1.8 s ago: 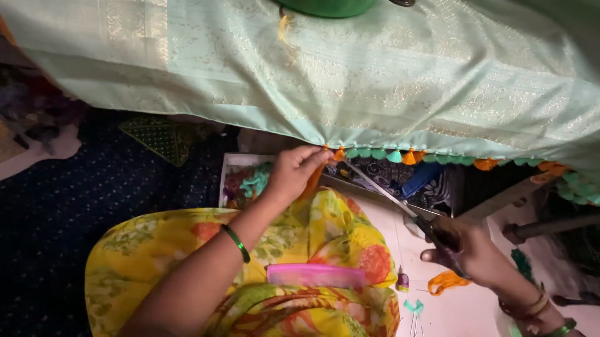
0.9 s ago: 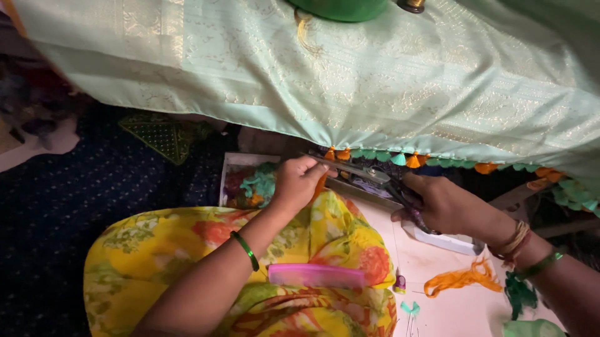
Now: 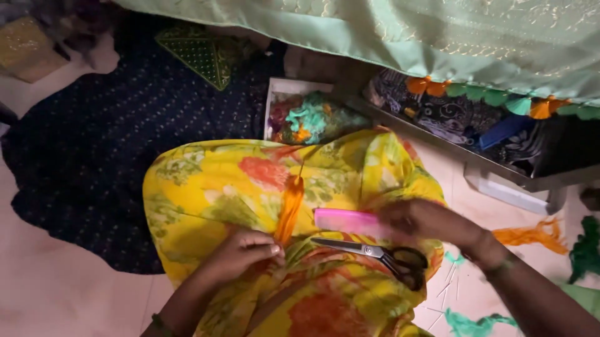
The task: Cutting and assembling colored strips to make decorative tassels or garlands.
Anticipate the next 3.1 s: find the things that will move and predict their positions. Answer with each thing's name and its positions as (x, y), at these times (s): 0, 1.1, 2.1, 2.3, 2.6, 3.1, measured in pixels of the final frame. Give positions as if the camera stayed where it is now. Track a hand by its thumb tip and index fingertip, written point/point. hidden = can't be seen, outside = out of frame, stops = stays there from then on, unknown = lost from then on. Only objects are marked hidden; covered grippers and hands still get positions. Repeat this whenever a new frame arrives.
orange thread bundle: (290, 208) hidden hidden (512, 279) hidden hidden
pale green saree with tassels: (412, 33) (386, 10) (352, 25) (380, 43) stops
left hand: (274, 249)/(280, 256) outside (212, 6)/outside (316, 85)/(327, 88) (400, 203)/(393, 199) (336, 142)/(331, 147)
right hand: (389, 234)/(376, 220) (510, 206)/(555, 194) (566, 266)/(566, 257) (447, 246)/(458, 234) (420, 244)/(426, 230) (421, 246)/(429, 229)

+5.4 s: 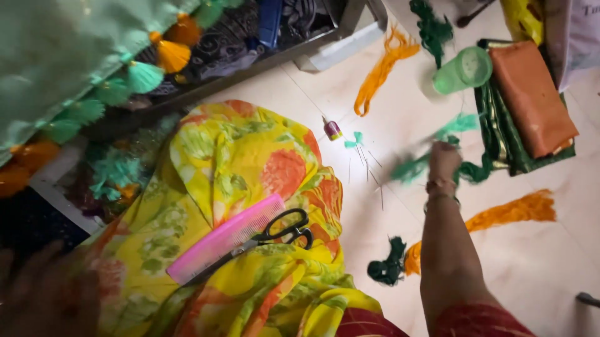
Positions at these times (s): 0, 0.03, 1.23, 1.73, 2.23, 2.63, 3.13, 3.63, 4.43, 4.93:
mint green thread bundle: (433, 148) (433, 149) (102, 294) (97, 295) (106, 284) (103, 285) (110, 276) (128, 261) outside outside
right hand: (440, 143)/(437, 153) (446, 136)/(444, 145) (137, 270)/(104, 273) (138, 271)/(118, 273) (150, 264)/(136, 258) (143, 265)/(121, 260) (156, 249)/(142, 239) (163, 240)/(158, 233) (162, 191)/(145, 171) (181, 186)/(177, 187)

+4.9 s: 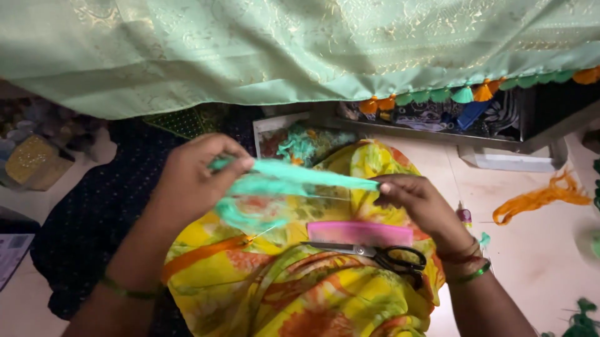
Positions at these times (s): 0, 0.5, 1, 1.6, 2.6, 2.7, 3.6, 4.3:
mint green thread bundle: (286, 175) (290, 183) (311, 163) (322, 173) (344, 176) (341, 176) (350, 168) (303, 187)
left hand: (247, 155)/(243, 155) (310, 165)/(292, 155) (273, 130)/(276, 126) (302, 166)/(301, 162) (304, 173)/(303, 164) (302, 165)/(301, 155) (312, 170)/(306, 171) (280, 158)/(266, 135)
right hand: (380, 187)/(369, 186) (310, 182)/(306, 170) (376, 178)/(373, 174) (388, 175)/(386, 164) (402, 175)/(400, 172) (407, 177)/(405, 171) (413, 163)/(423, 132) (348, 192)/(343, 189)

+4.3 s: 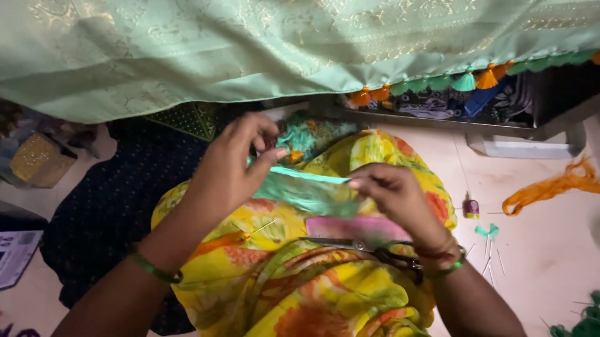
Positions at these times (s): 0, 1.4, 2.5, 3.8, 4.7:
mint green thread bundle: (307, 182) (316, 191) (324, 234) (257, 219) (224, 231)
left hand: (282, 153)/(267, 130) (314, 185)/(308, 176) (293, 251)/(294, 248) (212, 256)/(220, 261) (205, 236)/(198, 222)
right hand: (354, 185)/(349, 182) (341, 197)/(335, 189) (372, 214)/(369, 212) (286, 148)/(291, 146) (235, 209)/(226, 208)

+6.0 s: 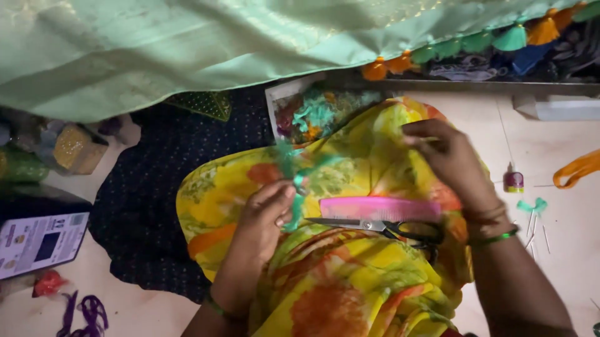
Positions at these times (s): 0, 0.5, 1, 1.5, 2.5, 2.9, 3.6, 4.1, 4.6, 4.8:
mint green thread bundle: (297, 185) (302, 181) (297, 172) (330, 219) (269, 194) (284, 164) hidden hidden (450, 95) (397, 113)
thin mint green thread strand: hidden hidden hidden hidden hidden hidden (97, 207) (238, 195) (241, 207) (237, 229)
left hand: (288, 191)/(300, 185) (294, 187)/(300, 184) (308, 190)/(318, 191) (300, 235)/(310, 244) (211, 188)/(222, 195) (173, 183)/(183, 184) (78, 167)/(79, 163) (235, 214)/(237, 205) (246, 255)/(233, 240) (247, 228)/(236, 227)
right hand: (410, 142)/(406, 134) (345, 213)/(336, 210) (363, 172)/(359, 152) (388, 186)/(383, 182) (350, 183)/(340, 182) (397, 134)/(395, 136) unknown

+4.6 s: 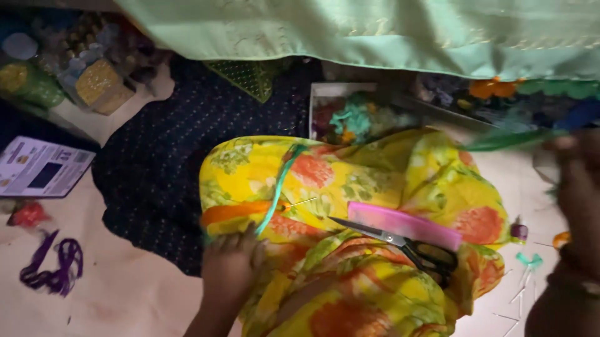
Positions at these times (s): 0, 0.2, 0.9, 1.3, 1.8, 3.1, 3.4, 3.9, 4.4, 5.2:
mint green thread bundle: (516, 140) (461, 145) (414, 166) (374, 145) (406, 150) (425, 142) (427, 144) (376, 189) (395, 148) (403, 165)
thin mint green thread strand: (277, 195) (281, 216) stops
left hand: (265, 244)/(254, 225) (281, 217)/(270, 213) (365, 149)/(358, 154) (404, 153)/(392, 142) (371, 142)/(370, 131) (364, 121)/(363, 114) (368, 128)/(364, 123) (341, 181)/(333, 188) (363, 161)/(362, 169) (389, 172)/(385, 165)
right hand: (546, 145)/(535, 156) (460, 169)/(456, 161) (486, 175)/(475, 178) (397, 167)/(390, 151) (457, 167)/(450, 168) (498, 151)/(494, 148) (498, 143)/(505, 133) (421, 204)/(413, 204) (444, 130)/(449, 126) (416, 169)/(417, 148)

